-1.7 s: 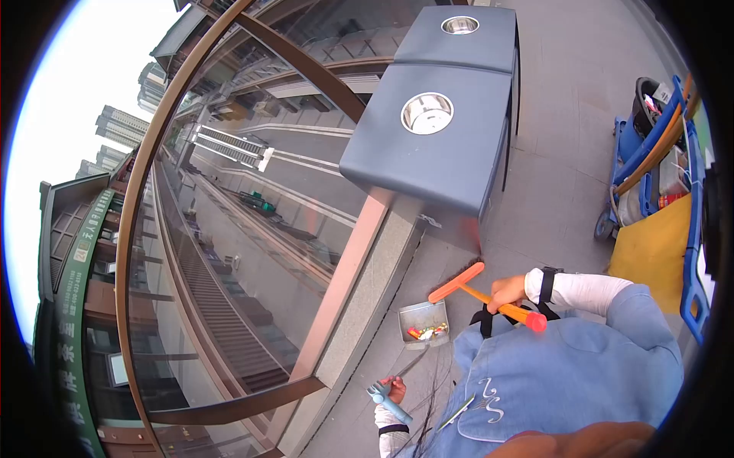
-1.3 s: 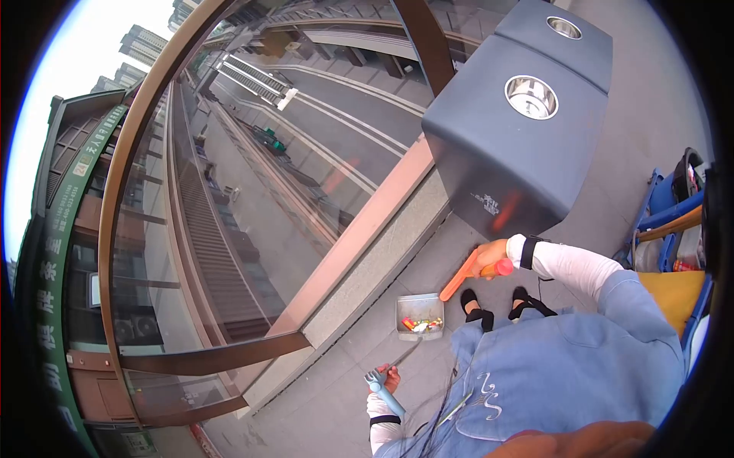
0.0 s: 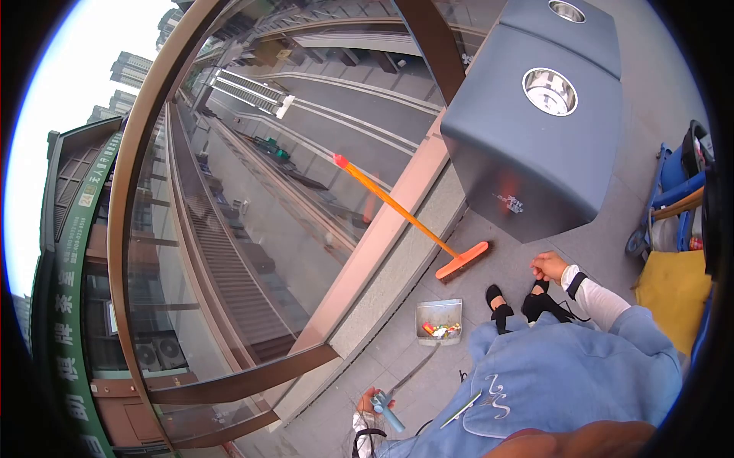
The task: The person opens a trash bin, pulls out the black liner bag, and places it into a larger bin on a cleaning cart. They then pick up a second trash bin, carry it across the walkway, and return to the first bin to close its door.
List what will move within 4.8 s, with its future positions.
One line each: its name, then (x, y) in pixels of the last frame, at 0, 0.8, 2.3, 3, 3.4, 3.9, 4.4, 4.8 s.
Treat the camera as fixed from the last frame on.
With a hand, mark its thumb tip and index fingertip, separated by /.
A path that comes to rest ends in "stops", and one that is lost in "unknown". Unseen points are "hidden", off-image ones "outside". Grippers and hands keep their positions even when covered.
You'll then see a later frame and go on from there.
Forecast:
long-handled dustpan: (438, 324) (439, 308) stops
gray double trash bin cabinet: (537, 114) (547, 83) (612, 109) (611, 124) (607, 119) stops
gray cabinet door: hidden hidden hidden (587, 184) (581, 189) (584, 198) (567, 235) (567, 235)
left hand: (370, 388)/(377, 389) (418, 167)/(415, 168) (638, 232)/(643, 219) (572, 185)/(570, 185) (559, 176)/(555, 168) (557, 177)/(552, 166) (510, 201)/(504, 204) (601, 179)/(594, 186)
right hand: (535, 262)/(533, 267) (605, 193)/(599, 202) unknown

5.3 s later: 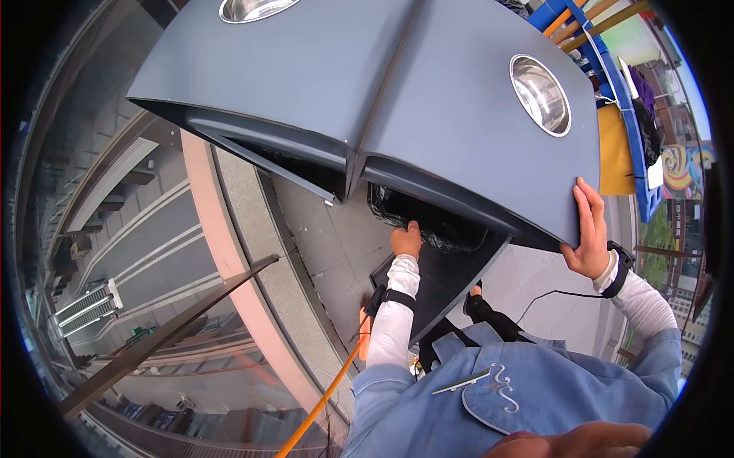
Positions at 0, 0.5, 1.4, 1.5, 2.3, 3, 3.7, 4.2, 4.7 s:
black rectangular inner bin: (427, 220) (414, 245) (417, 251) (419, 254) (411, 282) stops
black liner bag: (427, 224) (408, 242) (407, 248) (409, 250) (404, 277) (416, 294) (409, 287) (410, 280) (409, 279)
left hand: (413, 221)/(414, 234) (377, 260)/(376, 276) (384, 279)/(379, 286) (389, 288)/(385, 295) (376, 336)/(380, 327) (349, 346)/(355, 330) (341, 309)/(334, 306) (358, 248)/(345, 248) (352, 258)/(346, 258)
right hand: (576, 235)/(580, 187) (580, 236)/(586, 190) (578, 237)/(596, 205) (578, 236)/(596, 204) (576, 226)/(588, 200) (577, 225)/(592, 197) (576, 224)/(593, 194) (575, 223)/(591, 191) (576, 221)/(590, 187)

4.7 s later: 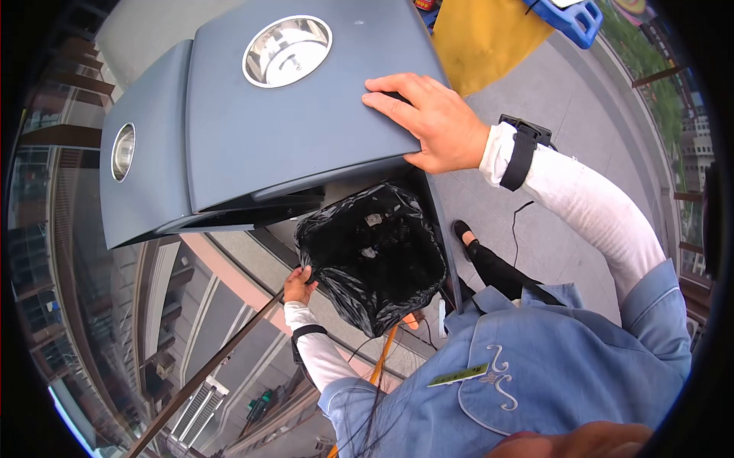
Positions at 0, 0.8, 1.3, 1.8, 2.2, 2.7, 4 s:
black liner bag: (370, 258) (368, 263) (362, 269) (365, 263) (364, 266) (367, 262) (404, 255)
left hand: (309, 266)/(307, 267) (315, 273)/(318, 278) (318, 288)/(316, 280) (312, 279)/(305, 272) (305, 277)/(300, 274) (306, 279)/(303, 275) (401, 279)/(383, 275)
right hand: (416, 136)/(378, 98) (412, 139)/(368, 104) (411, 143)/(361, 111) unknown

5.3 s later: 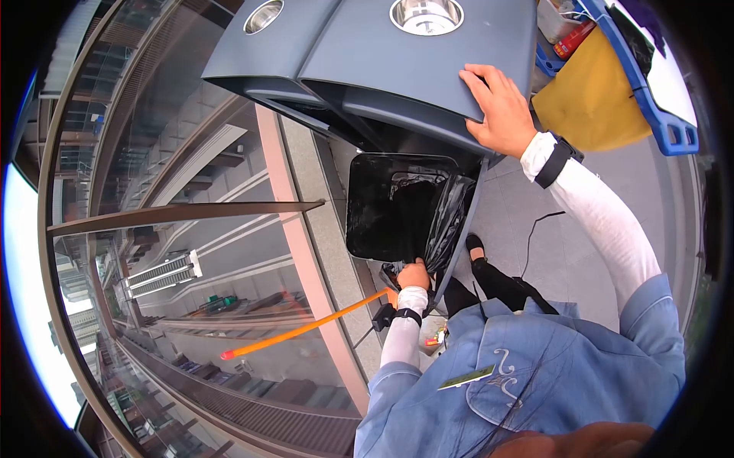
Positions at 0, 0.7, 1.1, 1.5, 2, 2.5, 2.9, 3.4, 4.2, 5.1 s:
black rectangular inner bin: (401, 208) (401, 208) (401, 208) (401, 208) (401, 208) (401, 208) (401, 208) (401, 208) (401, 208) (363, 218)
black liner bag: (442, 229) (393, 232) (372, 238) (365, 242) (375, 251) (385, 274) (392, 268) (406, 278) (418, 255) (377, 270)
left hand: (428, 272)/(417, 258) (352, 233)/(356, 225) (326, 246)/(328, 233) (314, 263)/(319, 248) (325, 279)/(331, 270) (347, 300)/(348, 286) (363, 283)/(365, 274) (400, 268)/(394, 265) (434, 270)/(431, 260) (378, 284)/(391, 264)
right hand: (478, 115)/(470, 75) (479, 112)/(470, 74) (483, 115)/(474, 75) (483, 116)/(482, 78) (480, 115)/(476, 79) (433, 247)/(427, 226) (437, 243)/(441, 238) (419, 282)/(426, 280) (423, 311)/(423, 306) (420, 217)/(426, 223)

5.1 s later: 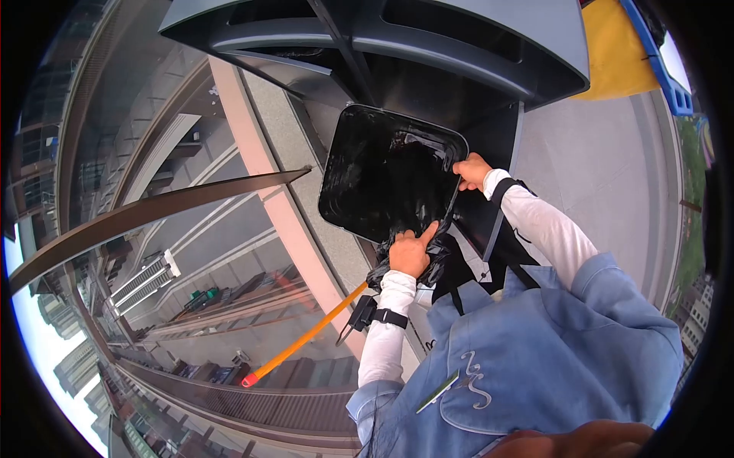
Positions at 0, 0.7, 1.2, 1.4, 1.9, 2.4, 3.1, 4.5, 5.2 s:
black rectangular inner bin: (392, 174) (386, 232) (430, 347) (450, 376) (517, 420) (588, 356) (670, 223) hidden hidden
black liner bag: (415, 235) (435, 293) (495, 368) (507, 397) (546, 418) (576, 381) (659, 262) hidden hidden
left hand: (419, 251)/(433, 224) (444, 305)/(438, 288) (489, 392)/(489, 384) (493, 418)/(495, 414) (528, 441)/(529, 441) (562, 399)/(565, 397) (657, 259)/(660, 256) unknown
right hand: (455, 167)/(459, 173) (434, 201)/(442, 211) (471, 293)/(477, 291) (505, 332)/(505, 329) (554, 380)/(559, 373) (605, 327)/(605, 331) (660, 245)/(657, 251) (672, 77)/(671, 78) unknown

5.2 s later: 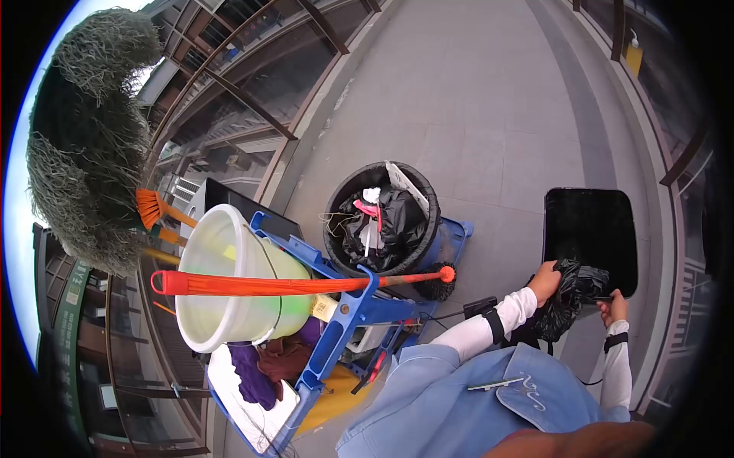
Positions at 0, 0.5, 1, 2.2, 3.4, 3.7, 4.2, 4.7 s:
black rectangular inner bin: (589, 240) (518, 123) (469, 96) (420, 85) (454, 104) (466, 113) (474, 117) (471, 110)
black liner bag: (567, 295) (517, 129) (434, 64) (281, 52) (356, 127) (381, 159) (374, 217) (387, 250)
left hand: (567, 268)/(576, 267) (496, 119)/(501, 114) (412, 64)/(414, 61) (181, 16)/(187, 3) (315, 122)/(310, 127) (355, 164)/(337, 163) (376, 211)/(364, 215) (420, 244)/(418, 250)
right hand: (614, 292)/(609, 295) (563, 138)/(562, 144) (491, 94)/(494, 101) (438, 64)/(443, 69) (480, 85)/(487, 90) (493, 95)/(499, 100) (502, 95)/(506, 100) (503, 94)/(505, 100)

